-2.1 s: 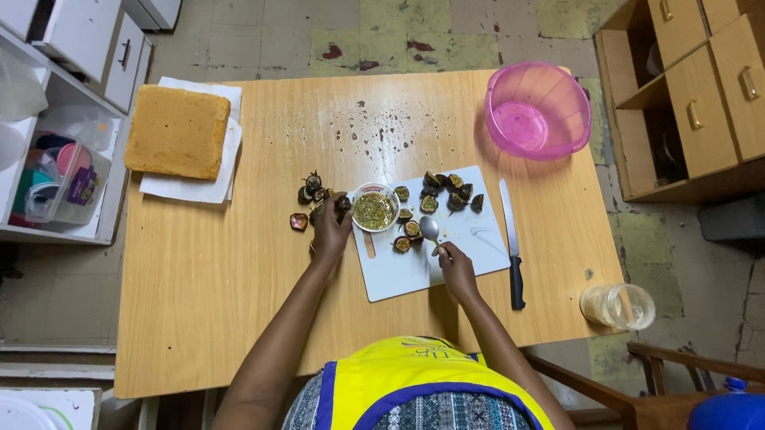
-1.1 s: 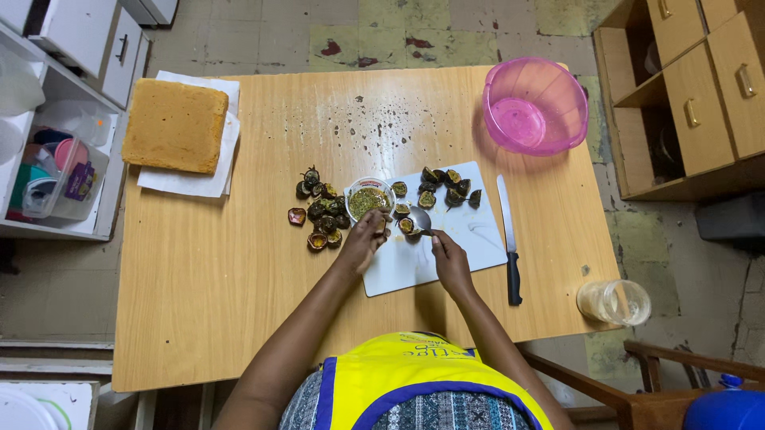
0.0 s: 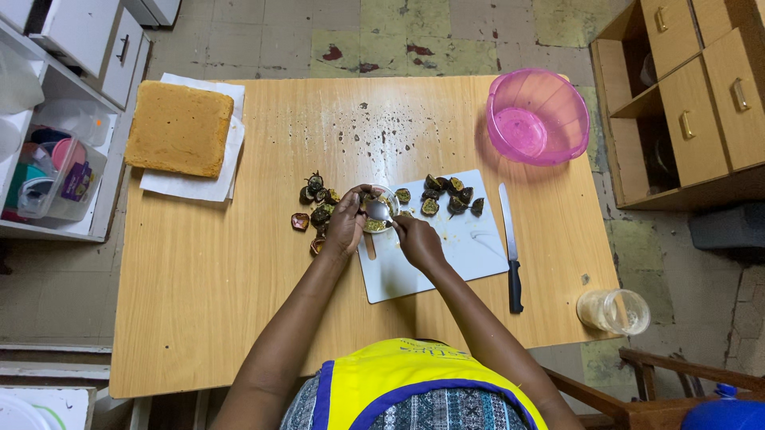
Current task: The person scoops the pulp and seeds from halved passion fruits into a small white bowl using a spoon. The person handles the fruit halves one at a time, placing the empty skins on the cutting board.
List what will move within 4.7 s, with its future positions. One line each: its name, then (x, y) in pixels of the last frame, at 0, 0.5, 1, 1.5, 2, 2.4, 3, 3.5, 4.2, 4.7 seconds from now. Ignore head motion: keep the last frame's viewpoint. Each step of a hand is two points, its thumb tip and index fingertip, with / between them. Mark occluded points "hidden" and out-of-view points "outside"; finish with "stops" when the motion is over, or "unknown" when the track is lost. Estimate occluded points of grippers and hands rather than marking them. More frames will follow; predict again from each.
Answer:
metal spoon: (380, 211) (381, 208) (392, 208) (391, 213) (434, 234) (436, 252) (447, 265) (438, 226) (382, 217) (385, 211)
passion fruit half: (366, 201) (366, 201) (365, 198) (370, 204) (344, 201) hidden hidden hidden hidden hidden
passion fruit half: (429, 207) (429, 207) (429, 207) (429, 207) (429, 207) (429, 207) (421, 209) (415, 211) (369, 206) (371, 207)
left hand: (358, 193)/(369, 183) (361, 193)/(374, 185) (357, 190)/(364, 181) (366, 191)/(371, 184) (352, 200)/(349, 191) (393, 223)/(397, 215) (436, 218)/(436, 217) (412, 200)/(419, 198) (360, 197)/(370, 193) (362, 196)/(369, 194)
right hand: (396, 223)/(391, 220) (394, 219)/(390, 216) (404, 222)/(400, 225) (401, 225)/(398, 230) (445, 248)/(437, 250) (448, 263)/(442, 258) (457, 281)/(455, 274) (455, 245)/(445, 236) (398, 230)/(393, 224) (402, 225)/(392, 221)

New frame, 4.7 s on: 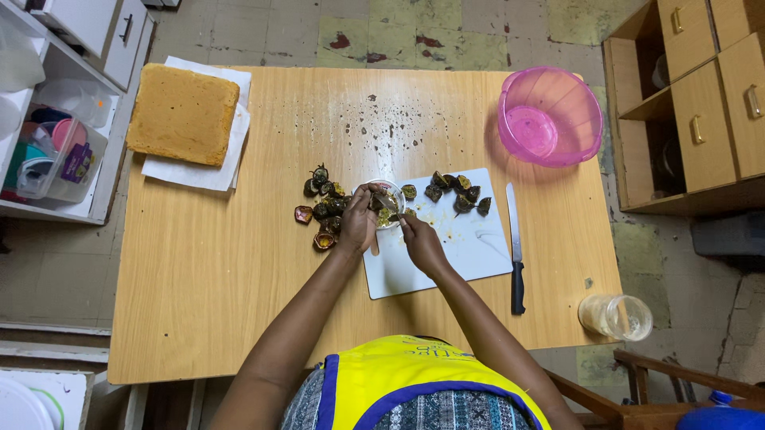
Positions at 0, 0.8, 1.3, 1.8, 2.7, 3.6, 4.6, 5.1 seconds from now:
metal spoon: (390, 205) (392, 207) (387, 207) (391, 208) (396, 201) (414, 203) (464, 234) (426, 208)
passion fruit half: (433, 192) (433, 192) (433, 192) (433, 192) (433, 192) (433, 192) (414, 192) (404, 193)
left hand: (367, 190)/(374, 188) (368, 188)/(377, 185) (369, 186)/(379, 176) (375, 191)/(386, 183) (370, 183)/(375, 178) (380, 198)/(375, 190) (440, 209)/(447, 202) (398, 187)/(406, 180)
right hand: (407, 221)/(396, 216) (410, 226)/(405, 221) (405, 225)/(400, 219) (407, 224)/(402, 220) (409, 219)/(406, 225) (425, 225)/(419, 229) (470, 259)/(460, 252) (443, 224)/(437, 213)

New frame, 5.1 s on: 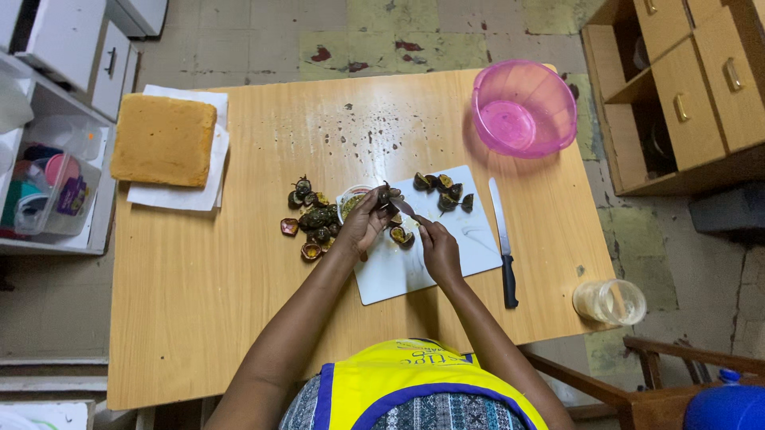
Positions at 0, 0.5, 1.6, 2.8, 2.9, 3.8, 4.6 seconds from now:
metal spoon: (406, 210) (371, 205) (370, 211) (373, 216) (377, 215) (386, 210) (466, 213)
passion fruit half: (384, 197) (351, 201) (350, 208) (350, 210) (348, 211) (340, 207) hidden
left hand: (377, 192)/(386, 185) (342, 194)/(351, 180) (345, 198)/(357, 189) (347, 202)/(356, 191) (345, 202)/(353, 191) (350, 199)/(353, 187) (355, 222)/(363, 211)
right hand: (424, 224)/(418, 214) (384, 220)/(381, 212) (385, 225)/(386, 223) (388, 228)/(388, 231) (391, 227)/(391, 234) (397, 223)/(397, 230) (464, 215)/(468, 195)

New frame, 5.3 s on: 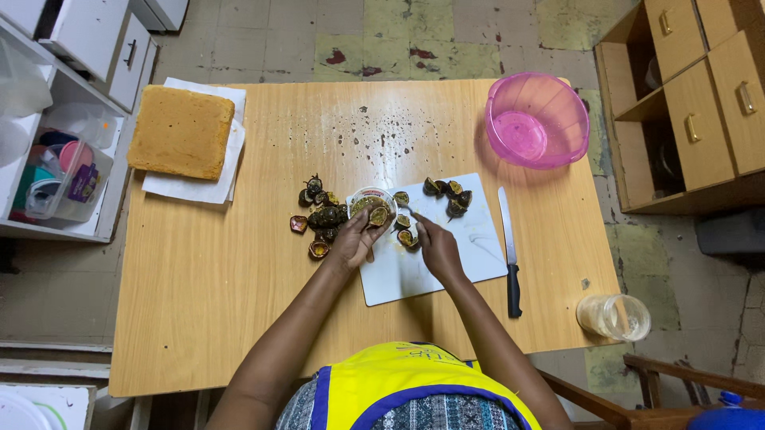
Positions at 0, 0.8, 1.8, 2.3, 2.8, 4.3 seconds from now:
metal spoon: (406, 209) (382, 210) (383, 212) (376, 216) (380, 210) (396, 219)
passion fruit half: (378, 216) (358, 208) stops
left hand: (368, 212)/(377, 203) (352, 199)/(363, 188) (349, 196)/(361, 187) (354, 198)/(366, 189) (351, 199)/(362, 190) (354, 196)/(359, 186)
right hand: (421, 224)/(417, 214) (400, 224)/(395, 222) (396, 227)/(394, 227) (391, 227)/(388, 227) (396, 223)/(390, 221) (406, 232)/(398, 236)

